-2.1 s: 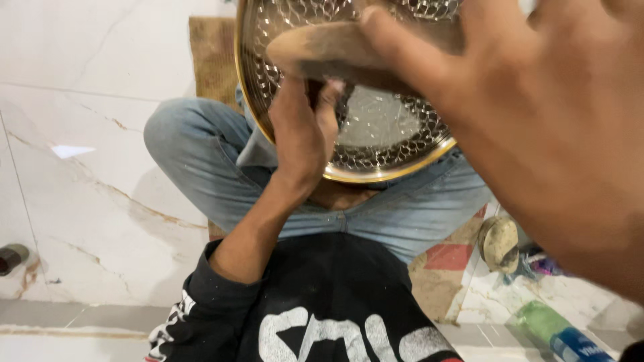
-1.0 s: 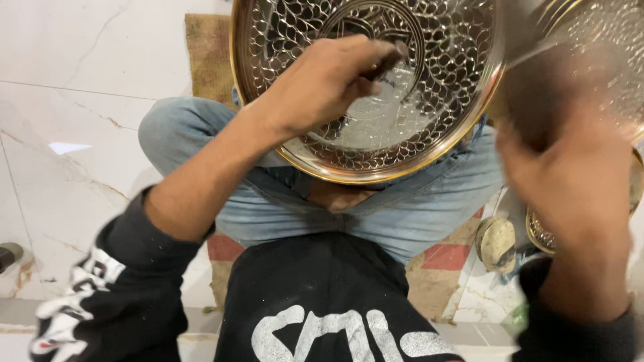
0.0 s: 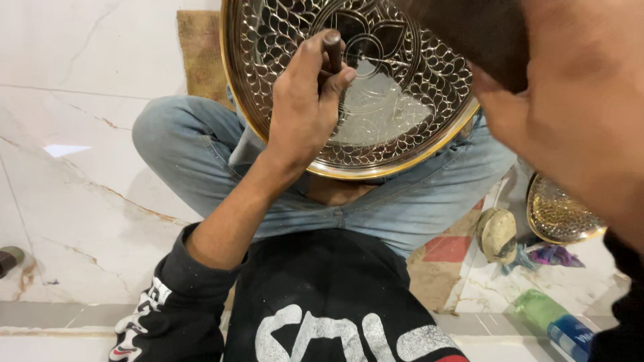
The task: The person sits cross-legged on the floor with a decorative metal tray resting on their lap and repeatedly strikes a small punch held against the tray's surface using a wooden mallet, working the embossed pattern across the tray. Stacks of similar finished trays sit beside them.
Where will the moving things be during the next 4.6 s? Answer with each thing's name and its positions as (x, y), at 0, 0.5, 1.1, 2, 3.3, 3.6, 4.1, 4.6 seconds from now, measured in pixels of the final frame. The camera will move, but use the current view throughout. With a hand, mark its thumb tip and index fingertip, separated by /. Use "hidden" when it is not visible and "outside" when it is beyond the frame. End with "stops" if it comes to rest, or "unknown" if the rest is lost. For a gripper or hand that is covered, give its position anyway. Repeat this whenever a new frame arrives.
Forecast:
wooden mallet: (493, 35) (473, 60) (526, 173) (453, 71) (518, 201) (516, 135) (556, 108) (437, 61)
small metal punch: (333, 57) (346, 61) (399, 75) (326, 72) (242, 142) (378, 47) (388, 52) (321, 68)
left hand: (352, 72)/(332, 40) (362, 75)/(350, 35) (385, 103)/(422, 72) (352, 78)/(332, 58) (284, 147)/(269, 127) (385, 75)/(389, 18) (390, 72)/(410, 29) (347, 67)/(326, 60)
right hand: (478, 63)/outside (507, 100)/(494, 12) (463, 194)/(542, 169) (496, 112)/(451, 19) (450, 184)/(482, 172) (443, 192)/(508, 165) (508, 140)/(602, 56) (510, 104)/outside

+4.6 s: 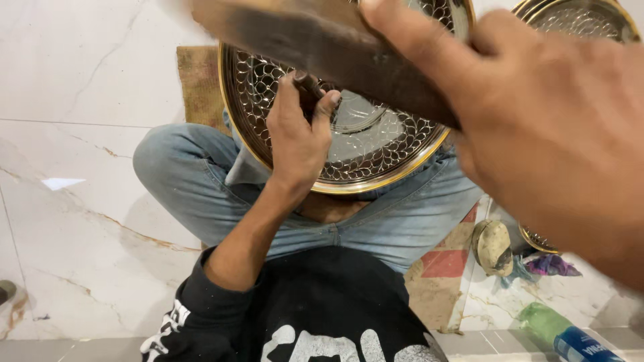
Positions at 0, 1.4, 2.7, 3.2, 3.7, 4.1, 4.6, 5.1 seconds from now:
wooden mallet: (413, 80) (520, 135) (490, 85) (535, 61) (505, 148) (438, 180) (519, 155) (521, 184)
small metal punch: (311, 93) (384, 84) (353, 71) (331, 69) (392, 89) (201, 77) (346, 84) (413, 120)
left hand: (335, 91)/(315, 85) (381, 105)/(406, 71) (362, 85)/(361, 45) (351, 84)/(333, 56) (381, 102)/(407, 71) (232, 81)/(204, 59) (358, 113)/(355, 71) (392, 136)/(436, 120)
right hand: (482, 116)/(394, 14) (496, 168)/(532, 124) (514, 124)/(540, 63) (477, 95)/(499, 44) (475, 162)/(531, 117) (461, 181)/(430, 140) (469, 182)/(518, 149) (466, 200)/(524, 185)

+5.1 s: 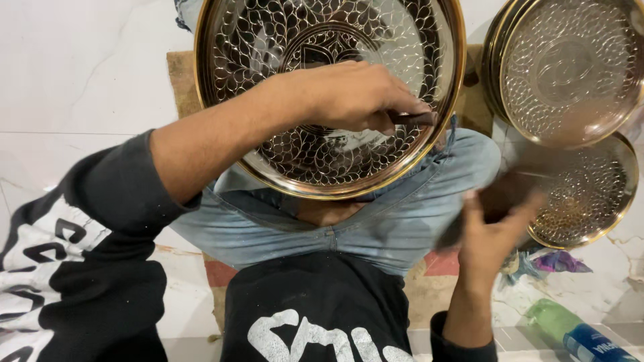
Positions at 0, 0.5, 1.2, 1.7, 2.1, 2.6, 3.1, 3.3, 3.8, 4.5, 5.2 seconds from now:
wooden mallet: (523, 181) (525, 166) (521, 47) (466, 83) (509, 146) (486, 105) (454, 182) (457, 181) (533, 181) (461, 75) (534, 171)
small metal punch: (408, 119) (404, 117) (338, 91) (332, 102) (375, 73) (370, 87) (400, 131) (395, 128) (399, 109) (332, 91) (393, 104)
left hand: (387, 136)/(431, 118) (387, 136)/(427, 113) (359, 99)/(350, 68) (359, 99)/(343, 74) (389, 97)/(396, 61) (377, 109)/(386, 68) (376, 144)/(409, 131) (377, 143)/(413, 125) (379, 128)/(414, 101) (351, 105)/(336, 77) (377, 121)/(415, 88)
right hand: (467, 198)/(526, 182) (453, 193)/(513, 164) (513, 93)/(494, 27) (509, 114)/(484, 36) (491, 177)/(531, 108) (505, 135)/(532, 68) (434, 200)/(487, 175) (437, 198)/(491, 175) (469, 180)/(567, 157) (491, 102)/(484, 49) (477, 173)/(578, 143)

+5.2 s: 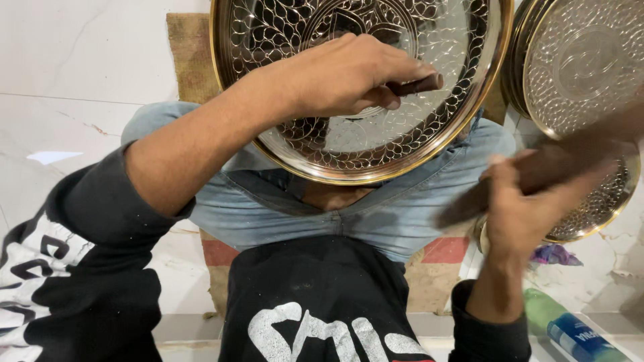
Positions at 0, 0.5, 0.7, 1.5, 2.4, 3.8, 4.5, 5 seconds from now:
wooden mallet: (548, 166) (541, 121) (536, 98) (471, 53) (525, 154) (482, 37) (515, 144) (509, 37)
small metal punch: (413, 86) (407, 87) (384, 68) (330, 75) (258, 11) (336, 46) (378, 62) (339, 47)
left hand: (394, 104)/(438, 71) (388, 103)/(427, 72) (384, 93)/(403, 51) (357, 81)/(335, 62) (310, 17)/(292, 5) (350, 69)/(344, 37) (373, 90)/(402, 49) (351, 71)/(349, 33)
right hand: (488, 165)/(598, 139) (471, 162)/(541, 115) (496, 141)/(549, 72) (505, 89)/(494, 17) (464, 184)/(539, 149) (478, 82)/(494, 13) (454, 177)/(534, 140) (498, 75)/outside

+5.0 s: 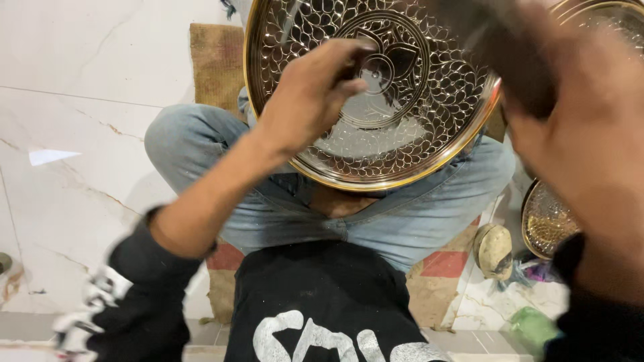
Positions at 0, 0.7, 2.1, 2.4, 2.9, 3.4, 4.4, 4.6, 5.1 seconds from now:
wooden mallet: (513, 60) (566, 68) (435, 45) (541, 69) (483, 142) (505, 47) (475, 164) (550, 183) (487, 96)
small metal punch: (354, 62) (368, 60) (326, 72) (366, 63) (376, 49) (340, 70) (404, 95) (406, 95) (357, 76)
left hand: (364, 84)/(364, 50) (372, 86)/(381, 39) (352, 82)/(336, 66) (374, 86)/(372, 57) (382, 79)/(389, 42) (357, 83)/(345, 54) (385, 110)/(420, 87) (386, 114)/(421, 88) (371, 94)/(371, 59)
right hand: (502, 94)/(512, 14) (504, 103)/(573, 31) (463, 82)/(464, 28) (514, 101)/(532, 42) (467, 171)/(515, 110) (486, 92)/(519, 39) (462, 187)/(512, 148) (476, 184)/(570, 161) (505, 128)/(498, 62)

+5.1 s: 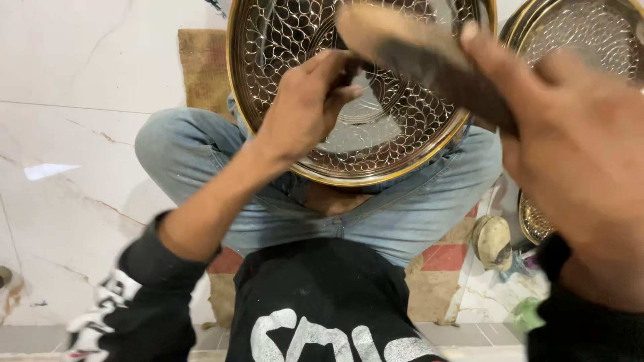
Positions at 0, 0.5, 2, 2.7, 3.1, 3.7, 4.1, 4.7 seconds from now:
wooden mallet: (473, 85) (420, 175) (456, 192) (438, 211) (444, 213) (436, 204) (439, 210) (489, 172)
small metal punch: (344, 72) (159, 87) (184, 121) (120, 155) (164, 115) (268, 164) (239, 149) (325, 45)
left hand: (359, 91)/(358, 55) (182, 82)/(158, 78) (202, 123)/(193, 114) (151, 151)/(126, 138) (196, 111)/(179, 98) (279, 160)/(268, 143) (256, 147)/(251, 141) (351, 53)/(322, 28)
right hand: (492, 117)/(481, 51) (448, 167)/(397, 125) (426, 199)/(467, 173) (421, 208)/(461, 190) (428, 209)/(454, 197) (422, 197)/(448, 184) (423, 205)/(449, 190) (451, 187)/(486, 158)

